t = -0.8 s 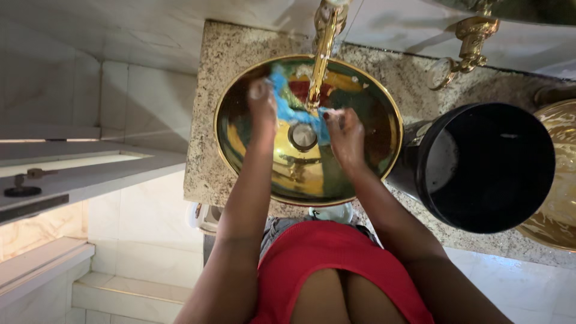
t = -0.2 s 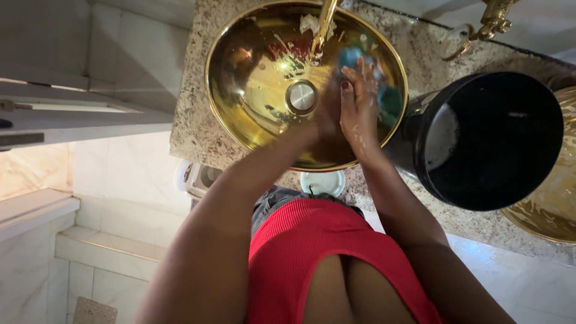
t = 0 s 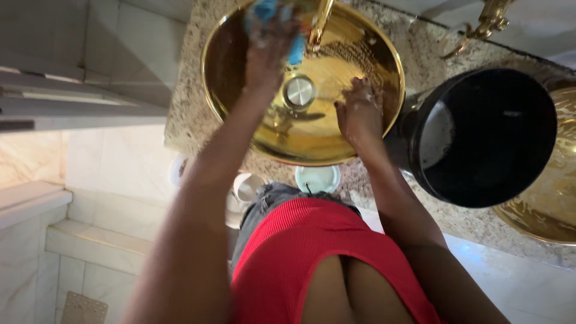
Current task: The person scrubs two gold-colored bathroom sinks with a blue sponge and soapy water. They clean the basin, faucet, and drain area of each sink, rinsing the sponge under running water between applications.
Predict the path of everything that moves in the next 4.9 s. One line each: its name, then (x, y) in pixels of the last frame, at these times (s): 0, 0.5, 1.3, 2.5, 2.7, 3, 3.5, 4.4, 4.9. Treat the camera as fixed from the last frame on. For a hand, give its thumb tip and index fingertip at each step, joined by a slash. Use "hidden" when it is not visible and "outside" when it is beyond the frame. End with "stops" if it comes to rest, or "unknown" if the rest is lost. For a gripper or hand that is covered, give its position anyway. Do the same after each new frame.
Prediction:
blue sponge cloth: (275, 23) (352, 68) (345, 19) (260, 105) (272, 111) (291, 120) (285, 109) (257, 86) (267, 89)
left hand: (277, 51)/(289, 17) (345, 72)/(345, 71) (361, 41)/(361, 30) (264, 125)/(253, 98) unknown
right hand: (337, 104)/(343, 91) (352, 93)/(347, 72) (357, 82)/(382, 54) (315, 129)/(312, 106) (318, 128)/(317, 107) (323, 109)/(328, 95) (327, 106)/(329, 92) (317, 116)/(311, 106) (313, 125)/(301, 110)

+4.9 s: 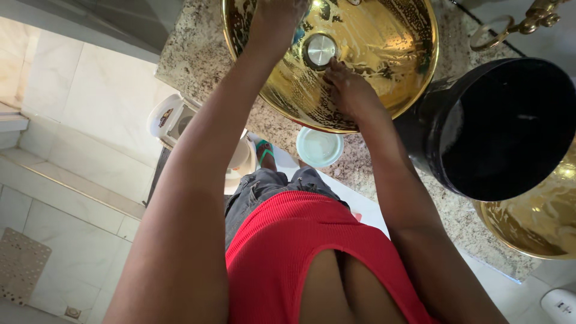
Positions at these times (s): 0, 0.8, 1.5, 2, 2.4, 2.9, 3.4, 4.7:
blue sponge cloth: (298, 34) outside outside (309, 7) (276, 13) (265, 32) hidden (420, 31)
left hand: (284, 8)/outside outside outside outside outside outside outside/(249, 5) (398, 42)/(399, 11)
right hand: (335, 89)/(328, 69) (260, 63)/(250, 44) (269, 13)/outside (300, 46)/(291, 9) (274, 27)/(281, 18) (262, 37)/(268, 37) (313, 108)/(314, 99) (400, 87)/(426, 59)

